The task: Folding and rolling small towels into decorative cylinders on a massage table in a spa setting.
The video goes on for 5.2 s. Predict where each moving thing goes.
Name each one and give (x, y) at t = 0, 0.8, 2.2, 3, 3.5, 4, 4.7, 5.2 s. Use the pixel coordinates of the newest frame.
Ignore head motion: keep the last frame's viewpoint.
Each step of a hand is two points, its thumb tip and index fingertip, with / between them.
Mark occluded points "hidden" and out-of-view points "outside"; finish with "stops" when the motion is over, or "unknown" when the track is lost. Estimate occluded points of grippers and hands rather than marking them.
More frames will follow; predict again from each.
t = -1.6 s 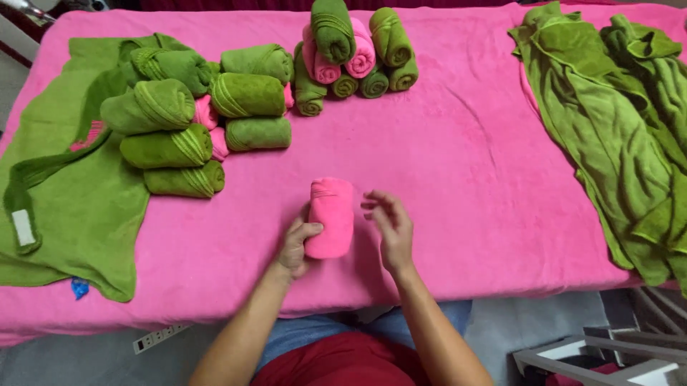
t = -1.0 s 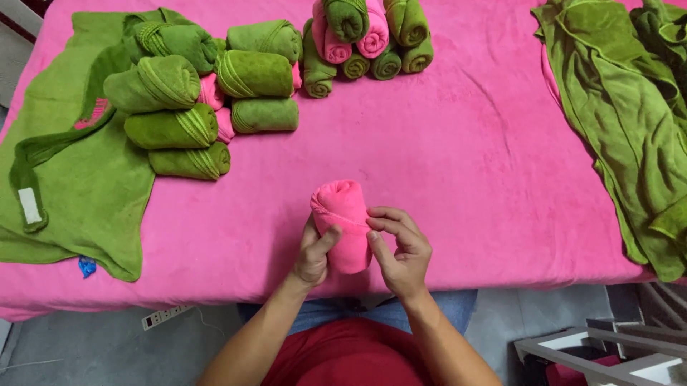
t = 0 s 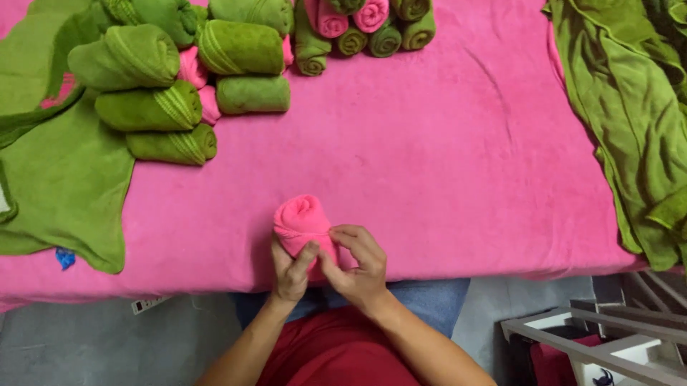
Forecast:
rolled pink towel: (305, 233) (319, 224) (327, 222) (336, 199) stops
left hand: (314, 243)/(296, 207) (332, 236)/(311, 200) (334, 235)/(309, 198) (347, 224)/(332, 179) (350, 221)/(338, 179) (353, 221)/(326, 182) (335, 217)/(337, 172) (349, 230)/(334, 183)
right hand: (321, 247)/(328, 235) (339, 236)/(343, 233) (356, 229)/(350, 211) (345, 191)/(344, 186) (359, 179)/(353, 181) (348, 223)/(359, 179) (358, 172)/(350, 177) (348, 180)/(344, 173)

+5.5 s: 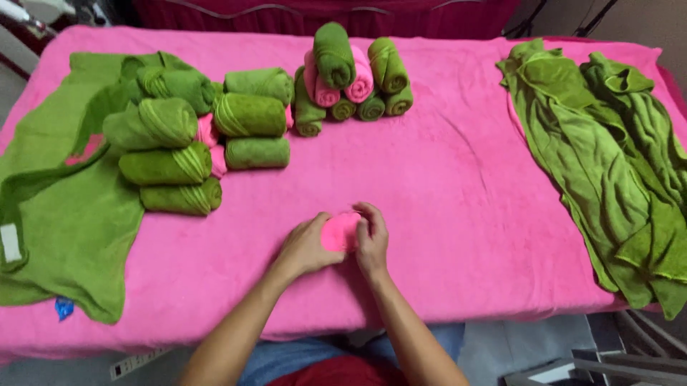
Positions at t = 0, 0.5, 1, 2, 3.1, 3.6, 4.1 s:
rolled pink towel: (340, 232) (350, 214) (383, 34) (376, 44) stops
small olive-green towel: (596, 155) (596, 155) (596, 155) (607, 154) (552, 147) (406, 236) (392, 254)
left hand: (347, 259)/(332, 228) (331, 219)/(309, 191) (312, 210)/(292, 189) (307, 206)/(293, 188) (307, 213)/(296, 200) (370, 228)/(352, 217) (350, 234)/(354, 217)
right hand: (360, 217)/(357, 209) (357, 231)/(368, 217) (385, 62)/(406, 55) (572, 181)/(572, 179) (428, 258)/(434, 253) (414, 251)/(421, 252) (491, 242)/(489, 249)

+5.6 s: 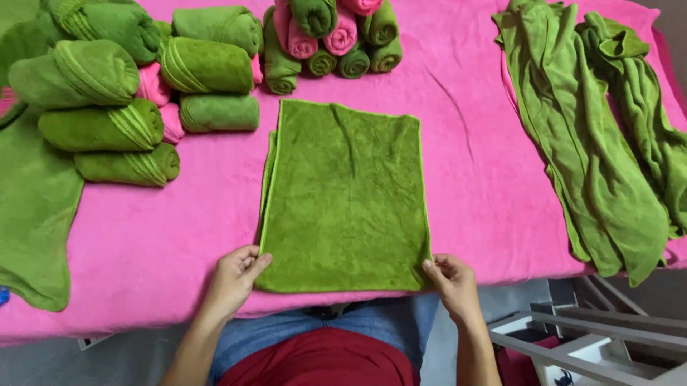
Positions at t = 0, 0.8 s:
small olive-green towel: (343, 200) (341, 232)
left hand: (269, 259)/(268, 260) (277, 163)/(274, 147)
right hand: (427, 263)/(427, 266) (415, 170)/(416, 156)

